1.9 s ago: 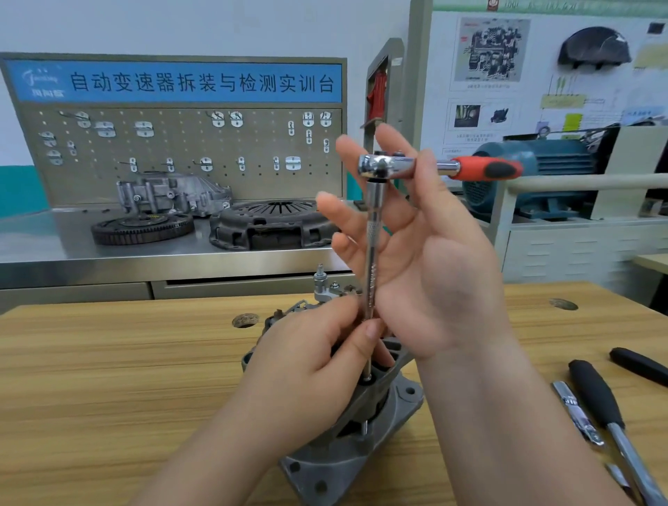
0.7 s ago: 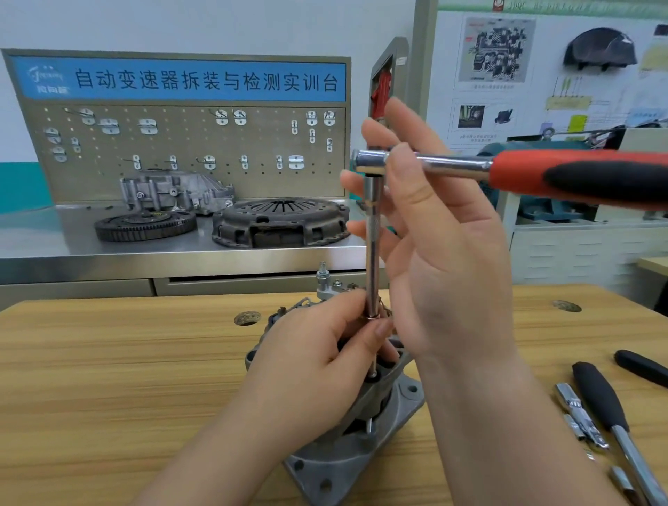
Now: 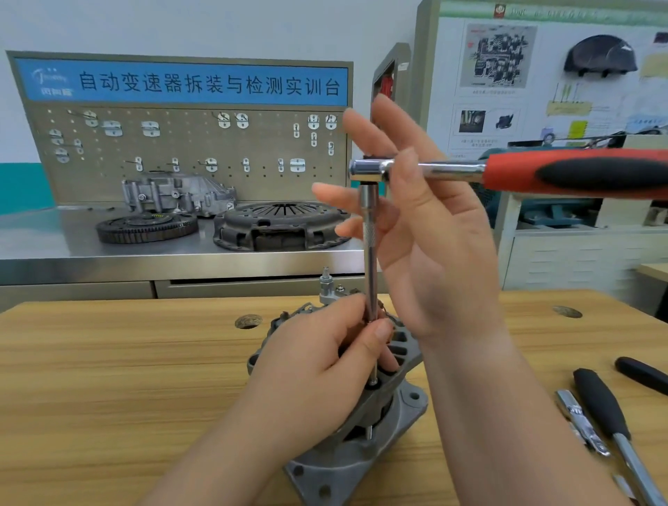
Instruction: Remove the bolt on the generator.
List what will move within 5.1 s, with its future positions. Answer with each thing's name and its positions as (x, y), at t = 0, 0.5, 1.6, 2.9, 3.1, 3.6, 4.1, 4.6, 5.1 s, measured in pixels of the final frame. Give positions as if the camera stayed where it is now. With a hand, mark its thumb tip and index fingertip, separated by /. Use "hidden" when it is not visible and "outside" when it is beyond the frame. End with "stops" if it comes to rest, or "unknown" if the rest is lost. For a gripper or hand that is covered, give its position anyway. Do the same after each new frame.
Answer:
left hand: (392, 317)/(401, 332) (388, 321)/(397, 341) (392, 322)/(399, 342) (395, 320)/(405, 332) (393, 321)/(399, 339) (394, 322)/(399, 341) (392, 325)/(400, 337) (393, 325)/(401, 348) (391, 321)/(402, 329)
right hand: (388, 151)/(372, 104) (392, 157)/(375, 114) (389, 157)/(375, 113) (426, 151)/(345, 149) (393, 157)/(375, 116) (403, 153)/(378, 122) (391, 161)/(373, 126) (397, 155)/(375, 120) (408, 147)/(382, 117)

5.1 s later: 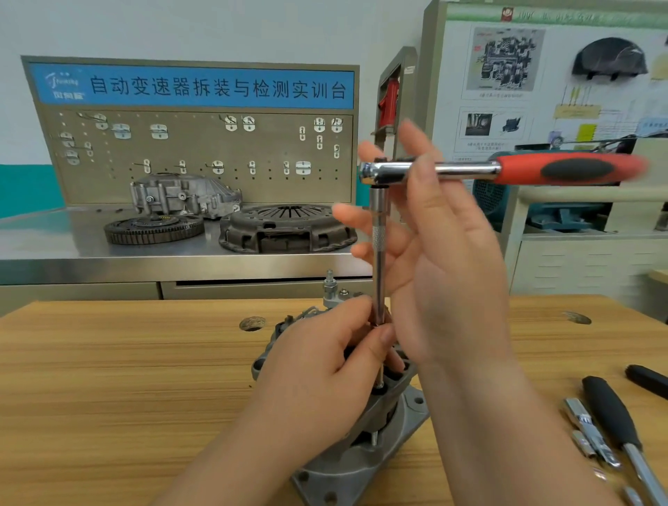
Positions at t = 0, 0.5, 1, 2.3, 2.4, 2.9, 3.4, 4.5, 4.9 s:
left hand: (396, 325)/(407, 334) (403, 326)/(411, 327) (392, 324)/(402, 343) (400, 327)/(411, 337) (405, 323)/(414, 334) (403, 326)/(411, 344) (408, 329)/(414, 331) (402, 327)/(417, 336) (402, 329)/(410, 353)
right hand: (415, 151)/(389, 121) (403, 155)/(382, 122) (412, 151)/(374, 129) (395, 167)/(382, 118) (421, 152)/(384, 116) (416, 150)/(381, 117) (414, 155)/(387, 112) (405, 161)/(378, 122) (400, 165)/(381, 122)

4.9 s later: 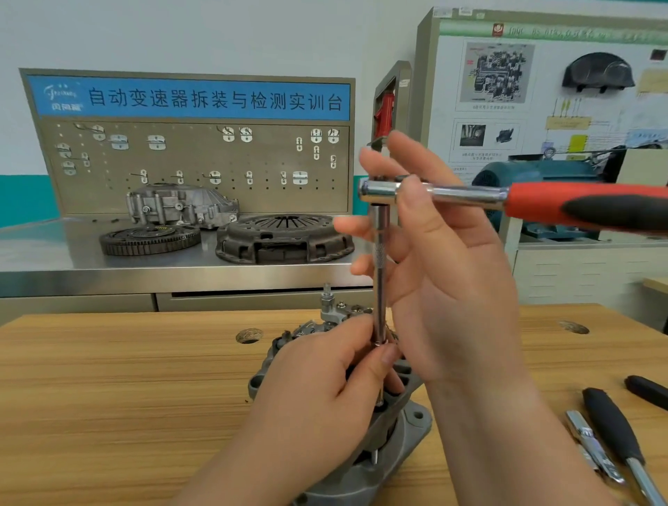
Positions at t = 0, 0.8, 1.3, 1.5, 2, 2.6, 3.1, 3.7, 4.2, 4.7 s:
right hand: (397, 184)/(377, 142) (432, 180)/(366, 153) (435, 176)/(364, 154) (404, 178)/(380, 140) (392, 186)/(374, 144) (397, 187)/(377, 143) (391, 193)/(382, 144) (424, 181)/(387, 129) (418, 176)/(386, 129) (406, 176)/(382, 134)

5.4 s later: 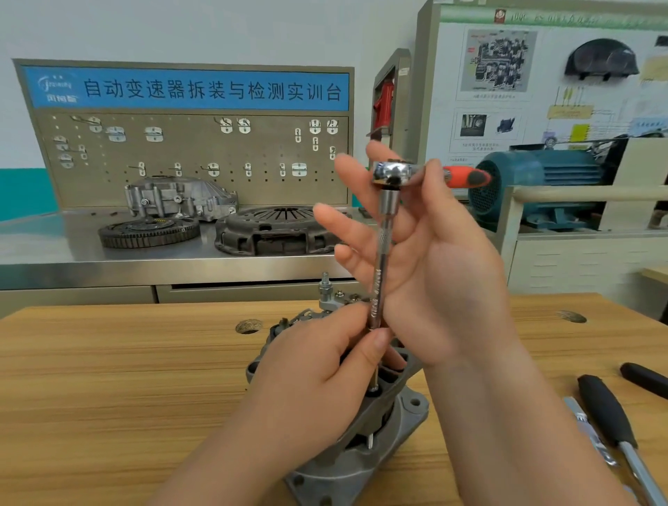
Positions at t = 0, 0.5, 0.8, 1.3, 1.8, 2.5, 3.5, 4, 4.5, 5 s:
red-handled ratchet wrench with extension bar: (400, 174) (401, 174) (397, 175) (398, 175) (392, 176) (299, 81) (280, 84) (280, 100) (288, 100) (303, 112)
gray metal generator: (349, 415) (349, 415) (349, 415) (349, 415) (349, 415) (327, 410) (340, 429) (340, 429) (334, 422) (312, 429)
long steel bolt: (371, 440) (371, 440) (371, 440) (371, 440) (371, 440) (366, 438) (479, 455) (470, 481) stops
left hand: (394, 330)/(400, 358) (389, 326)/(400, 347) (393, 321)/(398, 341) (393, 325)/(398, 348) (387, 325)/(399, 332) (329, 263)/(358, 283) (336, 267)/(374, 293) (329, 270)/(364, 298) (327, 280)/(360, 306) (333, 288)/(354, 301)
right hand: (423, 160)/(359, 143) (429, 161)/(375, 141) (408, 157)/(380, 133) (426, 151)/(383, 129) (432, 161)/(343, 192) (356, 408)/(357, 381) (454, 398)/(469, 411) (448, 399)/(467, 406) (430, 375)/(392, 338) (359, 499)/(323, 424)

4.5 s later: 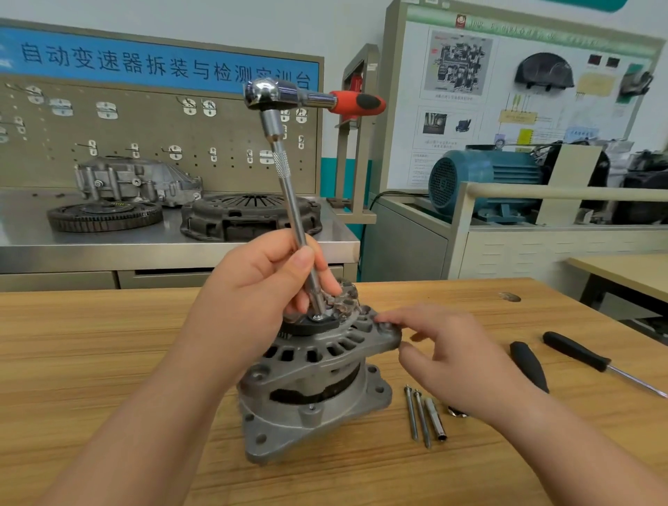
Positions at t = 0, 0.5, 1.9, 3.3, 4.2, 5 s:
red-handled ratchet wrench with extension bar: (280, 96) (290, 106) (358, 183) (374, 189) (374, 191) (364, 188)
gray metal generator: (313, 370) (295, 375) (299, 369) stops
left hand: (309, 251)/(337, 272) (312, 261)/(331, 270) (346, 305)/(347, 303) (351, 306)/(362, 302) (359, 312)/(364, 314) (362, 308)/(359, 312)
right hand: (391, 337)/(360, 307) (333, 430)/(301, 378) (384, 165)/(347, 163) (386, 175)/(371, 176) (391, 179)/(370, 182) (380, 174)/(358, 159)

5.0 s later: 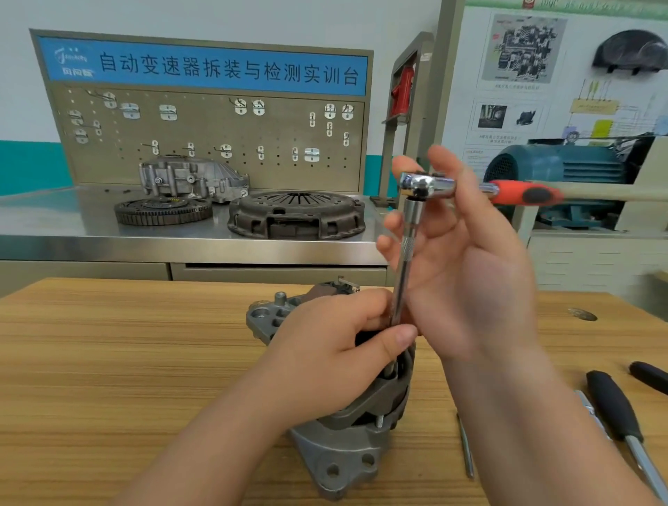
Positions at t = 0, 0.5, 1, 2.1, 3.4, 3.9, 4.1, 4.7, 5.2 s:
left hand: (422, 328)/(415, 330) (419, 323)/(425, 330) (417, 324)/(430, 329) (415, 318)/(409, 333) (413, 322)/(413, 340) (413, 318)/(402, 334) (420, 318)/(404, 343) (419, 319)/(411, 346) (417, 320)/(423, 334)
right hand: (452, 171)/(424, 152) (439, 171)/(437, 134) (443, 178)/(434, 148) (452, 174)/(428, 138) (425, 161)/(392, 149) (442, 177)/(403, 147) (473, 170)/(415, 148) (464, 163)/(417, 143) (457, 169)/(429, 141)

